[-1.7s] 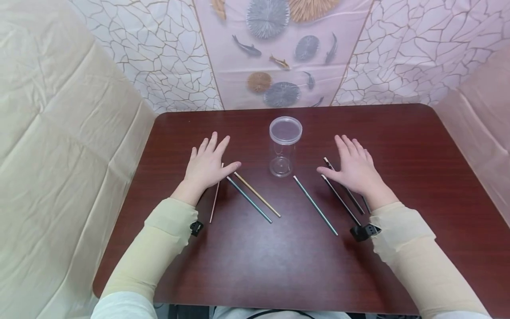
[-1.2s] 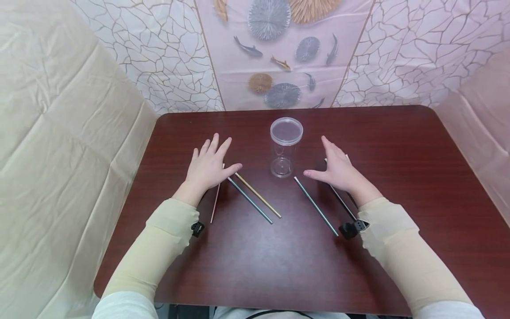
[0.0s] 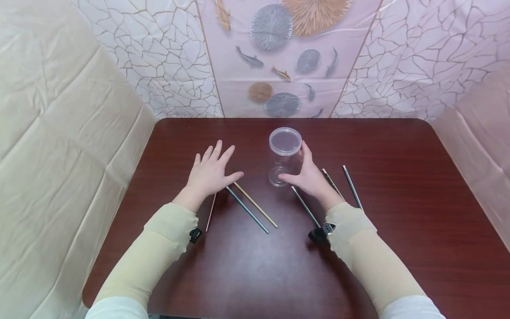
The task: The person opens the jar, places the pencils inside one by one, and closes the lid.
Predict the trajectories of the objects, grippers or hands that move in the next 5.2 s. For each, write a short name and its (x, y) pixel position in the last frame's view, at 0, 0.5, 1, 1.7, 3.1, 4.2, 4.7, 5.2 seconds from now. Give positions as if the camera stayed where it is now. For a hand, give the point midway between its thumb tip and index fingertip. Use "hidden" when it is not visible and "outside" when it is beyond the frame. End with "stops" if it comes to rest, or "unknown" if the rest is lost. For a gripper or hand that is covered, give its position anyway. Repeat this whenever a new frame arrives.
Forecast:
clear plastic jar: (282, 163) (281, 163) (281, 165) (281, 169) (283, 171) (283, 173) (282, 175) (281, 177)
clear round jar lid: (285, 141) (285, 141) (284, 143) (284, 147) (285, 149) (286, 152) (284, 153) (284, 155)
right hand: (296, 158) (290, 160) (289, 164) (290, 168) (293, 171) (299, 151) (283, 148) (281, 150)

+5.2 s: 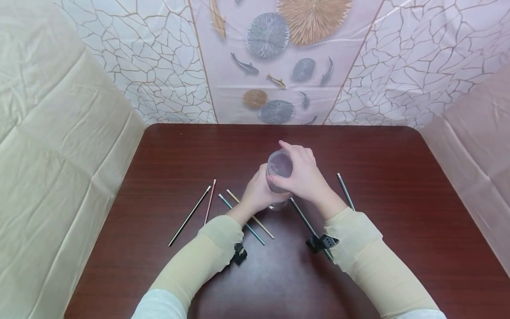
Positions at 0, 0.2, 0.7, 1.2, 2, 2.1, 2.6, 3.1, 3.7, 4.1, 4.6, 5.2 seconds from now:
clear plastic jar: (277, 186) (278, 187) (278, 188) (280, 190) (282, 193) stops
clear round jar lid: (281, 165) (282, 165) (284, 166) (287, 169) (289, 173) stops
left hand: (287, 178) (287, 179) (288, 180) (289, 181) (292, 183) (292, 184) stops
right hand: (278, 160) (279, 161) (279, 163) (282, 167) (282, 174) (282, 175) (290, 175) (309, 167) (321, 154) (298, 165) (291, 168) (293, 170)

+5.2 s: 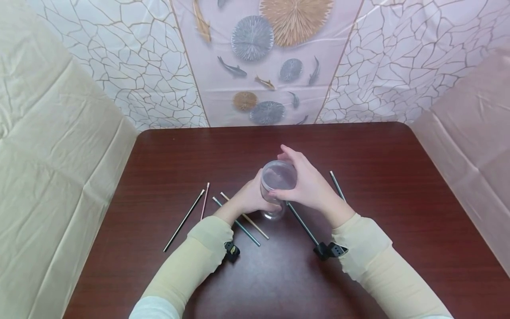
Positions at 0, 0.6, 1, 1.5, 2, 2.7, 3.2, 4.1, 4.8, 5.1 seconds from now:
clear round jar lid: (279, 176) (279, 176) (278, 177) (278, 177) (279, 174) (315, 172) (342, 171) (368, 180) (369, 188) (370, 191)
right hand: (281, 169) (291, 173) (279, 172) (274, 172) (278, 170) (314, 170) (341, 168) (367, 177) (367, 182) (367, 184)

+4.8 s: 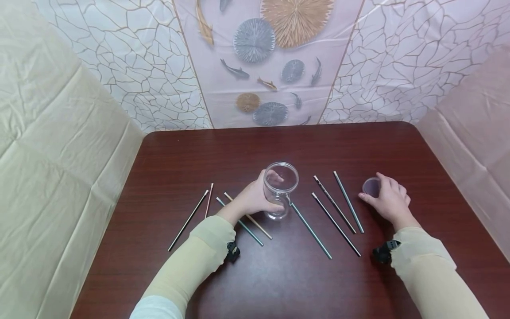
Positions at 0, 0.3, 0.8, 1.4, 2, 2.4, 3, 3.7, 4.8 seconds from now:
teal pencil: (349, 201) (349, 201) (349, 201) (349, 201) (349, 201) (349, 202) (352, 201) (352, 200) (352, 169)
right hand: (370, 182) (371, 184) (373, 186) (370, 184) (356, 201) (355, 205) (358, 206) (358, 206) (358, 177)

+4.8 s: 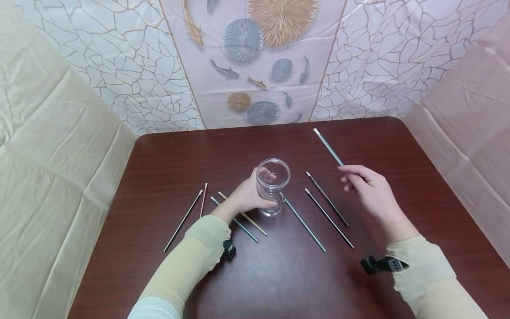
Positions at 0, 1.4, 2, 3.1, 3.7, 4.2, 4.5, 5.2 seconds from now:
teal pencil: (340, 163) (355, 140) (316, 149) (303, 153) (296, 161) (289, 168) (287, 171) (282, 178)
right hand: (347, 171) (356, 135) (323, 142) (308, 147) (306, 150) (301, 157) (300, 157) (295, 162)

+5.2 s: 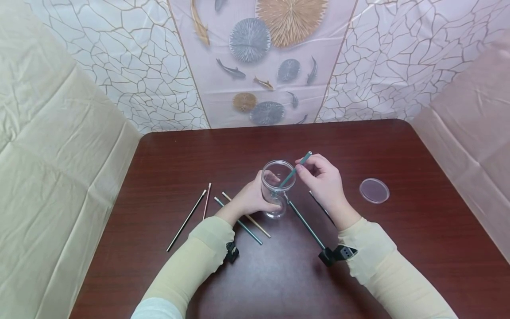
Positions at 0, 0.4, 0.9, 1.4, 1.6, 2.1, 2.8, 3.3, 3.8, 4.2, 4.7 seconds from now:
teal pencil: (287, 180) (285, 181) (277, 184) stops
black pencil: (332, 202) (332, 202) (332, 202) (332, 202) (332, 202) (332, 202) (332, 202) (337, 204) (341, 205) (344, 204) (345, 200)
right hand: (301, 165) (300, 166) (305, 165) (316, 168) (322, 172) (344, 191) (348, 206) (347, 212) (352, 212) (354, 208) (357, 203)

